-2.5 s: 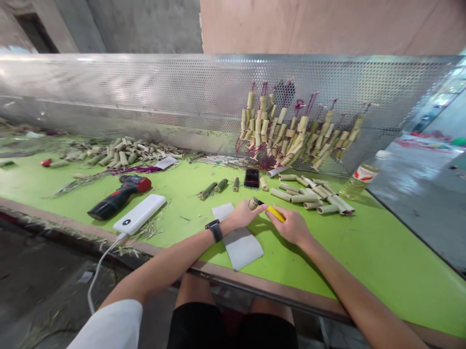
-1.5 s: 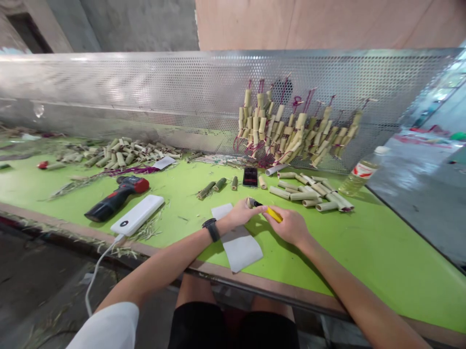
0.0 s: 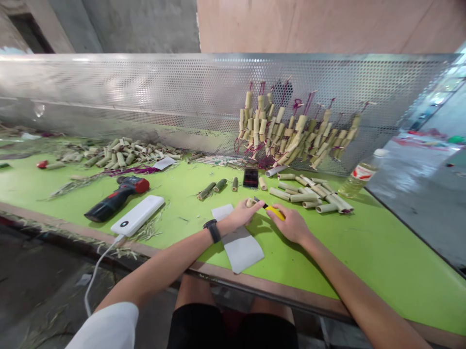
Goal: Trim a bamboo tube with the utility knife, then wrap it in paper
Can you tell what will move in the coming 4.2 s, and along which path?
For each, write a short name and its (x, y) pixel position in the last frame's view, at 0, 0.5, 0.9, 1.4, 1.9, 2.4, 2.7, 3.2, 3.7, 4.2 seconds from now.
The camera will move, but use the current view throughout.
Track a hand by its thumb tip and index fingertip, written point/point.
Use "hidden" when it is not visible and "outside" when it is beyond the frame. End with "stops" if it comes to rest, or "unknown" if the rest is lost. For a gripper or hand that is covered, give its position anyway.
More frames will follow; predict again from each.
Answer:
left hand: (266, 201)/(255, 210) (258, 192)/(254, 211) (271, 210)/(256, 207) (270, 211)/(256, 208) (270, 213)/(256, 208) (267, 204)/(251, 213) (267, 206)/(252, 210) (269, 211)/(256, 210) stops

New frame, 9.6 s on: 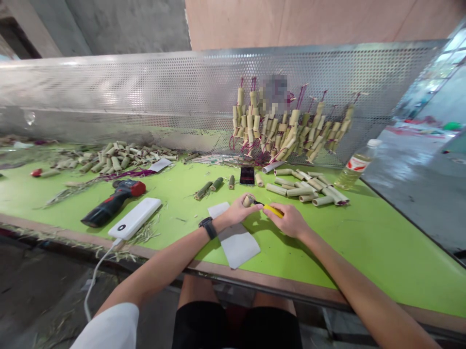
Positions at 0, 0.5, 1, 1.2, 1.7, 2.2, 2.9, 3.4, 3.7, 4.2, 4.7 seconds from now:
yellow utility knife: (269, 208) (273, 200) (270, 208) (269, 208) (269, 208) (270, 208) (269, 205) (270, 208) stops
left hand: (266, 205)/(255, 202) (263, 200)/(253, 201) (263, 201)/(255, 203) (266, 205)/(257, 203) (265, 204)/(250, 211) (266, 207)/(252, 208) (264, 203)/(245, 210) (266, 206)/(253, 207) (267, 210)/(251, 212) (265, 206)/(247, 211) (264, 205)/(247, 209)
right hand: (264, 210)/(266, 215) (268, 203)/(271, 204) (264, 211)/(265, 212) (264, 210)/(264, 213) (263, 209)/(264, 209) (264, 210)/(266, 214) (265, 207)/(267, 209) (264, 210)/(264, 213) (263, 212)/(265, 219) (261, 211)/(264, 210) (263, 211)/(264, 212)

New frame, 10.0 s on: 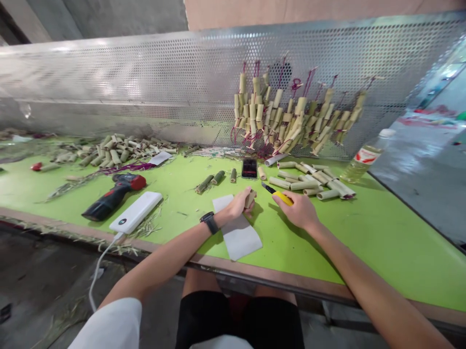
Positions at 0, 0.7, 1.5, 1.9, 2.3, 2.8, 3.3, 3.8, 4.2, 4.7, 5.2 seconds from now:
yellow utility knife: (280, 196) (273, 203) (283, 192) (277, 197) (274, 201) (279, 195) (274, 200) (273, 202) (273, 203) (276, 196) (271, 202)
left hand: (255, 187)/(252, 203) (267, 202)/(255, 197) (265, 196)/(252, 198) (261, 192)/(252, 195) (263, 196)/(253, 199) (261, 193)/(256, 199) (258, 191)/(251, 193) (265, 201)/(257, 196) (270, 202)/(255, 207) (264, 193)/(252, 197) (263, 202)/(255, 196)
right hand: (273, 196)/(278, 202) (268, 205)/(272, 211) (275, 193)/(281, 195) (270, 199)/(276, 204) (269, 201)/(274, 207) (273, 196)/(278, 202) (269, 203)/(272, 208) (269, 204)/(271, 210) (266, 206)/(269, 210) (270, 198)/(274, 203) (266, 204)/(269, 209)

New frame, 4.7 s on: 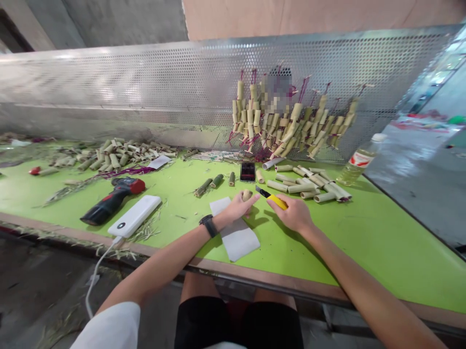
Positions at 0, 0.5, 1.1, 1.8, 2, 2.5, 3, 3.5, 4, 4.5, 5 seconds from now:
left hand: (262, 196)/(250, 200) (261, 205)/(254, 199) (263, 199)/(253, 198) (267, 207)/(256, 197) (267, 204)/(256, 203) (265, 199)/(254, 200) (259, 196)/(252, 200) (267, 204)/(256, 198) (262, 198)/(249, 199) (267, 206)/(256, 204) (262, 199)/(247, 206)
right hand: (268, 201)/(272, 206) (264, 207)/(267, 212) (269, 198)/(274, 204) (264, 207)/(268, 213) (262, 207)/(267, 211) (277, 193)/(281, 199) (268, 205)/(272, 210) (264, 207)/(271, 214) (266, 200)/(272, 206) (263, 207)/(268, 214) (264, 203)/(271, 209)

